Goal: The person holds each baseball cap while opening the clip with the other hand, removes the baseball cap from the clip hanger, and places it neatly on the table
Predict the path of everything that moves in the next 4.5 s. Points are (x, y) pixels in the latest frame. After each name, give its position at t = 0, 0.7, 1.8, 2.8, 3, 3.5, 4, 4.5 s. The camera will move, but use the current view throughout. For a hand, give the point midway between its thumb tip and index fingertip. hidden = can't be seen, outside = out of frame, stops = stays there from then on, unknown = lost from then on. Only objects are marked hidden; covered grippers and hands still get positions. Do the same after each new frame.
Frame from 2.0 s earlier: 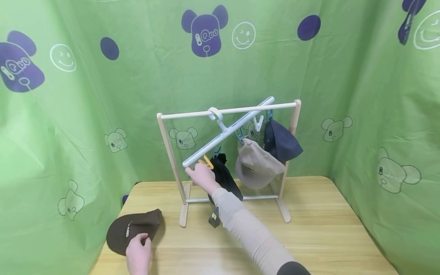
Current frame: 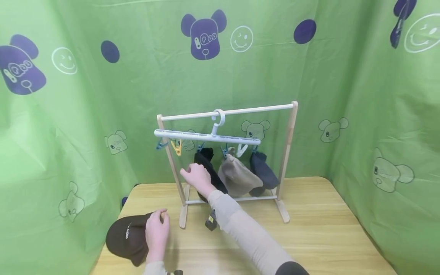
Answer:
black baseball cap: (210, 173) (210, 173) (210, 173) (210, 173) (210, 173) (204, 172) (205, 169) (202, 168)
left hand: (178, 210) (185, 202) (195, 195) (207, 181) (210, 178) (217, 170) (215, 171) (209, 175)
right hand: (196, 172) (200, 170) (216, 152) (211, 148) (213, 150) (214, 152) stops

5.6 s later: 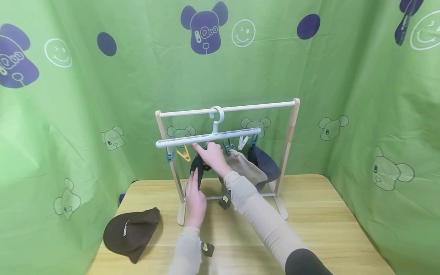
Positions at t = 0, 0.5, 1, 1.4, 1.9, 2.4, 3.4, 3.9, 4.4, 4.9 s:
black baseball cap: (199, 170) (198, 169) (200, 173) (200, 174) (198, 176) (197, 179) (189, 184) (180, 187) (172, 189) (166, 189)
left hand: (208, 178) (207, 180) (207, 179) (204, 178) (201, 181) (198, 184) (187, 190) (178, 192) (171, 194) (164, 194)

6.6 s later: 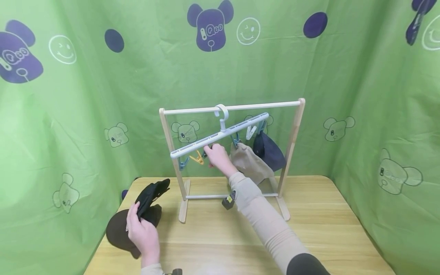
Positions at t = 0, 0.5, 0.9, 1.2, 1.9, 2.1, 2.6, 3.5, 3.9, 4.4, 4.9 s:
black baseball cap: (150, 199) (153, 208) (153, 214) (154, 220) (156, 225) (158, 226) stops
left hand: (151, 208) (163, 211) (168, 213) (172, 217) (182, 224) (186, 228) (189, 232) (189, 233) (191, 234) (194, 235) (196, 230)

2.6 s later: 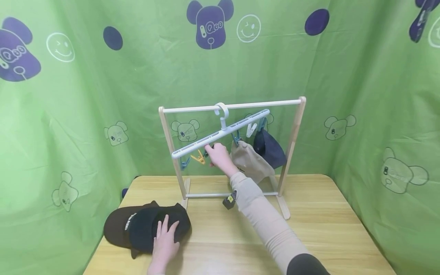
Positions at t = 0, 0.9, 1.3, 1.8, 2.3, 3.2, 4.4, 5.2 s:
pale blue clip hanger: (224, 131) (224, 132) (224, 132) (224, 132) (224, 132) (223, 132) (219, 135) (215, 133)
left hand: (189, 230) (190, 232) (191, 232) (194, 234) (196, 229) (203, 222) (216, 199) (219, 191)

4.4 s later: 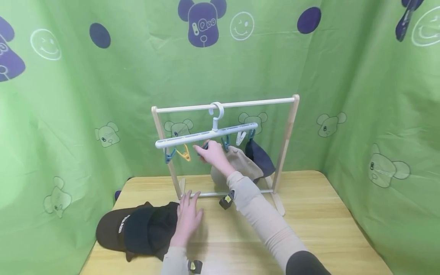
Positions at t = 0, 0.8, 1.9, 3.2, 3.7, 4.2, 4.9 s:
beige baseball cap: (239, 165) (239, 165) (239, 165) (222, 172) (220, 171) (221, 171) (218, 174)
pale blue clip hanger: (213, 134) (209, 132) (208, 132) (202, 132) stops
left hand: (212, 199) (214, 190) (221, 184) (227, 169) (224, 165) stops
right hand: (208, 149) (211, 154) (233, 140) (225, 145) (223, 145) stops

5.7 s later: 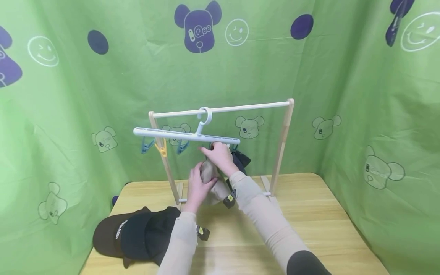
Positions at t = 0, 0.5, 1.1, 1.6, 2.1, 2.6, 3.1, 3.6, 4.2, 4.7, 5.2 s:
beige baseball cap: (214, 181) (214, 183) (213, 184) (211, 184) (209, 186) (203, 189) (200, 194) (195, 200) (189, 210) (186, 217) (184, 221)
left hand: (220, 169) (221, 169) (218, 170) (217, 172) (216, 174) (211, 176) (210, 181) (209, 186) (207, 195) (206, 201) (206, 205)

